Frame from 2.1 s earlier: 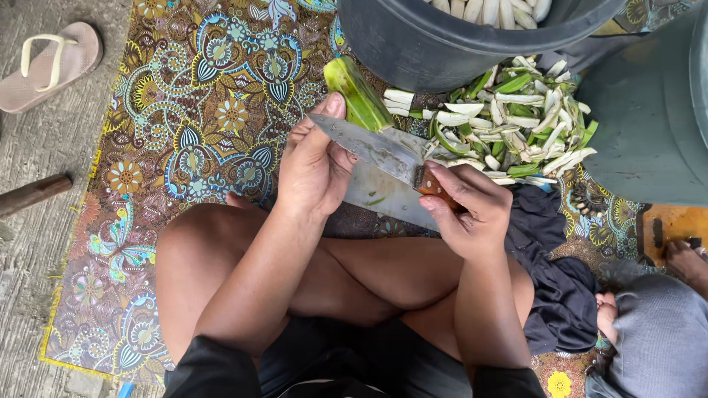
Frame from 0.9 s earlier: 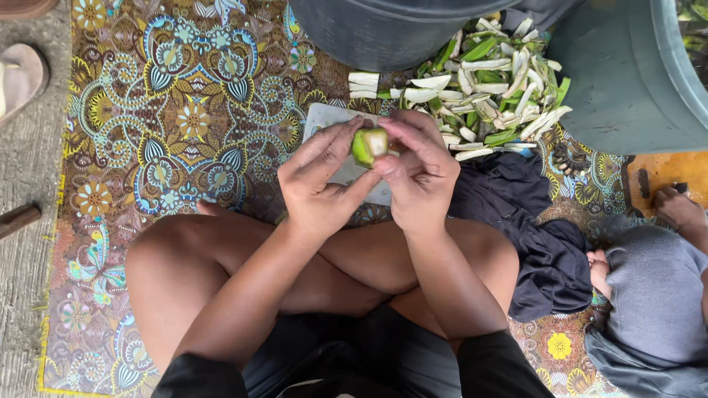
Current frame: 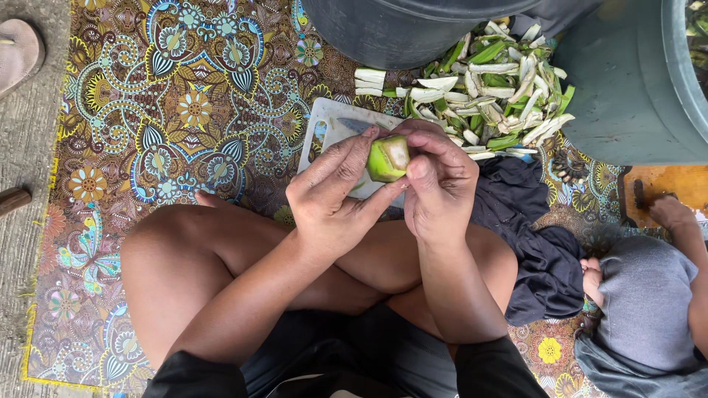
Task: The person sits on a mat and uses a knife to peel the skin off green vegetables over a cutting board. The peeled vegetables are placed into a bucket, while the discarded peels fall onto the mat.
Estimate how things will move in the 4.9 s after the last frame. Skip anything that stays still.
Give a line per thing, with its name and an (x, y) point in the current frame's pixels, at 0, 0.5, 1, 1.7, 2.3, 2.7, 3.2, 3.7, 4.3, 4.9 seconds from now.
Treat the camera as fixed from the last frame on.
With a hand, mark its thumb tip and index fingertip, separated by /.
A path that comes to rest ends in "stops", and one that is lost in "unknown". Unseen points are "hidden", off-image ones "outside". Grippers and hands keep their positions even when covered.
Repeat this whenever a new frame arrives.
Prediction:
short green banana: (388, 158) (390, 160) (389, 145) (384, 151) (372, 126) (391, 128) (352, 124) (346, 129) (347, 140) (342, 145)
left hand: (402, 172)/(375, 136) (402, 176)/(376, 138) (405, 171)/(384, 119) (398, 177)/(378, 127) (388, 152)/(372, 111) (400, 151)/(395, 107) (359, 130)/(350, 112) (349, 132)/(339, 115) (348, 143)/(343, 127) (346, 140)/(347, 139)
right hand: (412, 159)/(407, 139) (418, 141)/(405, 134) (424, 120)/(411, 132) (407, 148)/(398, 144) (390, 120)/(387, 126) (416, 125)/(408, 135) (363, 140)/(370, 144) (360, 136)/(364, 139) (360, 143)/(363, 147) (358, 143)/(362, 153)

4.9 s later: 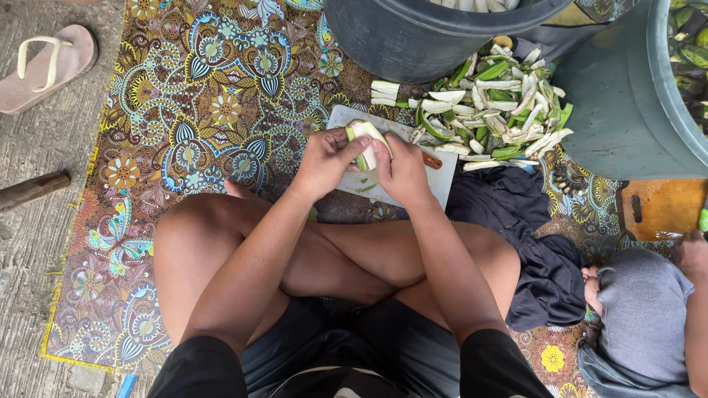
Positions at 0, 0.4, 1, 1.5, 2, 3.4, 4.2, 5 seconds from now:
short green banana: (364, 144) (362, 147) (368, 146) (368, 147) (362, 144) (358, 145) (367, 162) (353, 133)
left hand: (368, 139)/(368, 139) (356, 133)/(358, 140) (367, 128)/(374, 122) (368, 136)/(368, 125) (366, 132)/(364, 128) (369, 147)/(359, 127) (371, 173)/(376, 143) (353, 129)/(356, 117)
right hand: (379, 142)/(381, 152) (369, 142)/(375, 149) (373, 139)/(374, 149) (386, 135)/(380, 161) (376, 141)/(373, 167) (377, 140)/(383, 130) (391, 136)/(383, 156) (523, 86)/(565, 98)

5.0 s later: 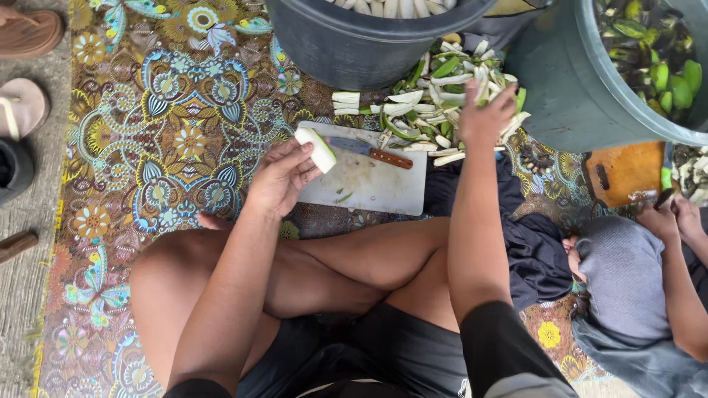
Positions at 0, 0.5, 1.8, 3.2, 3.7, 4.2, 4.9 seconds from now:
short green banana: (316, 149) (335, 155) (345, 164) (341, 157) (327, 150) (334, 150) (336, 156)
narrow strip of green banana peel: hidden hidden hidden (356, 151) (337, 139) (351, 140) (358, 148)
left hand: (315, 146)/(317, 133) (337, 166)/(331, 138) (352, 175)/(343, 145) (347, 162)/(345, 148) (328, 145)/(318, 140) (339, 148)/(330, 137) (338, 160)/(333, 139)
right hand: (474, 80)/(514, 85) (345, 158)/(348, 139) (357, 140)/(347, 146) (361, 133)/(357, 145) (351, 144)/(346, 132) (348, 147)/(346, 153) (349, 148)/(350, 166)

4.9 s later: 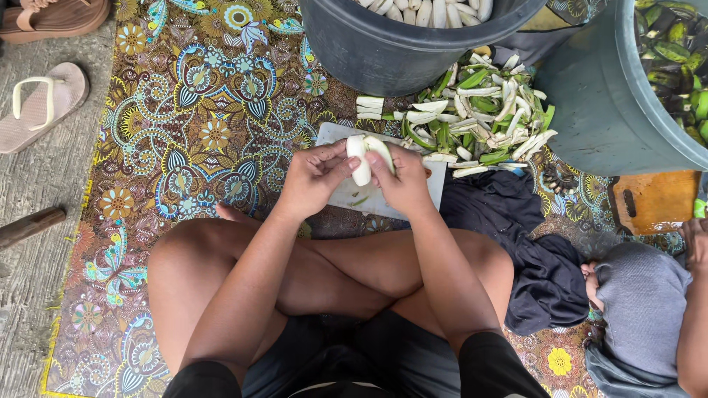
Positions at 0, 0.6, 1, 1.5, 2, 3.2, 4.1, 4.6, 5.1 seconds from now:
short green banana: (358, 159) (333, 144) (322, 147) (320, 142) (316, 139) hidden hidden hidden hidden
narrow strip of green banana peel: (381, 153) (413, 131) (450, 104) hidden hidden hidden hidden hidden hidden
left hand: (360, 163)/(357, 142) (322, 137)/(335, 115) (328, 145)/(329, 142) (327, 139)/(320, 126) (323, 138)/(310, 124) outside outside outside outside
right hand: (372, 151)/(371, 170) (407, 131)/(400, 139) (427, 114)/(471, 102) (418, 130)/(415, 119) (403, 136)/(398, 127) (384, 2)/(386, 12) (390, 15)/(396, 23) outside (618, 33)/(613, 44)

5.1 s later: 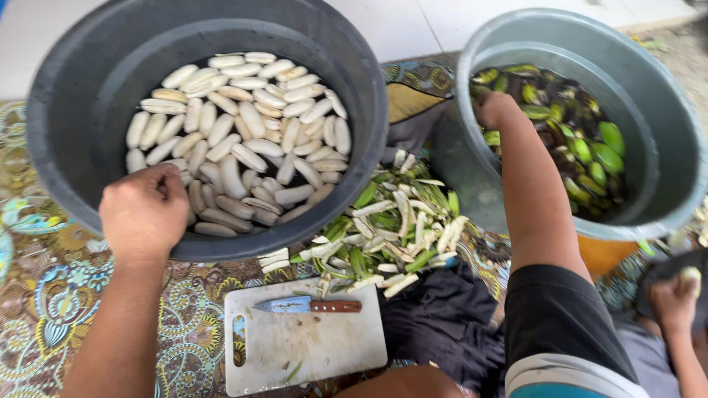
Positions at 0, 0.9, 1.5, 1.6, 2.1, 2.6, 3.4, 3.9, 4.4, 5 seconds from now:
wooden-handled knife: (308, 305) (308, 305) (308, 305) (308, 305) (308, 305) (306, 280) (289, 320) (263, 349) (267, 353) (270, 350)
curved green banana: hidden hidden (528, 74) (500, 121) (258, 333) (241, 349) (216, 349) (213, 347) (227, 355) (234, 365)
left hand: (168, 178)/(176, 180) (175, 172)/(179, 169) (183, 170)/(179, 175) (175, 163)/(160, 149) (262, 326)/(273, 319) (238, 344)/(238, 337) (200, 362)/(214, 330) (194, 361)/(223, 346) (221, 368)/(211, 334) (227, 384)/(236, 341)
right hand: (476, 105)/(478, 111) (472, 122)/(470, 109) (517, 75)/(542, 64) (500, 123)/(522, 114) (269, 366)/(259, 312) (322, 304)/(328, 289) (300, 342)/(304, 331) (290, 374)/(272, 375) (275, 397)/(267, 385) (286, 390)/(276, 371)

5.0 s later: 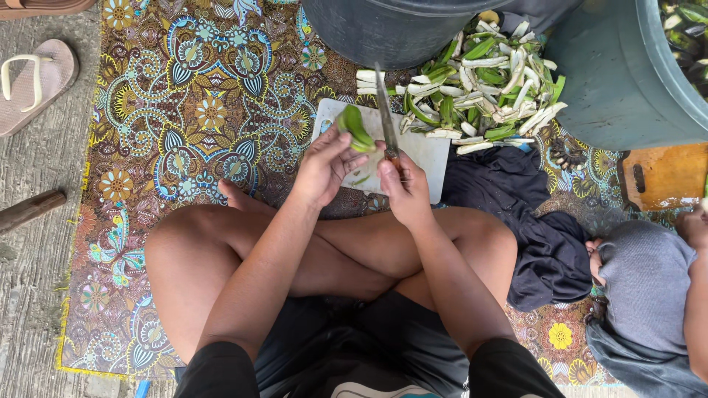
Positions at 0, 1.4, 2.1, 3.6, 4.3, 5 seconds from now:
wooden-handled knife: (387, 127) (390, 139) (372, 135) (369, 123) (363, 115) (364, 128)
curved green banana: (355, 128) (336, 114) (340, 116) (347, 124) (340, 122) (333, 119)
left hand: (352, 135)/(357, 114) (330, 127)/(326, 101) (335, 131)/(338, 115) (333, 127)/(348, 129) (331, 127)/(342, 127) (332, 122)/(335, 120)
right hand: (387, 166)/(381, 151) (384, 176)/(382, 161) (379, 179)/(375, 158) (375, 172)/(377, 152) (370, 165)/(374, 145) (377, 175)/(376, 155)

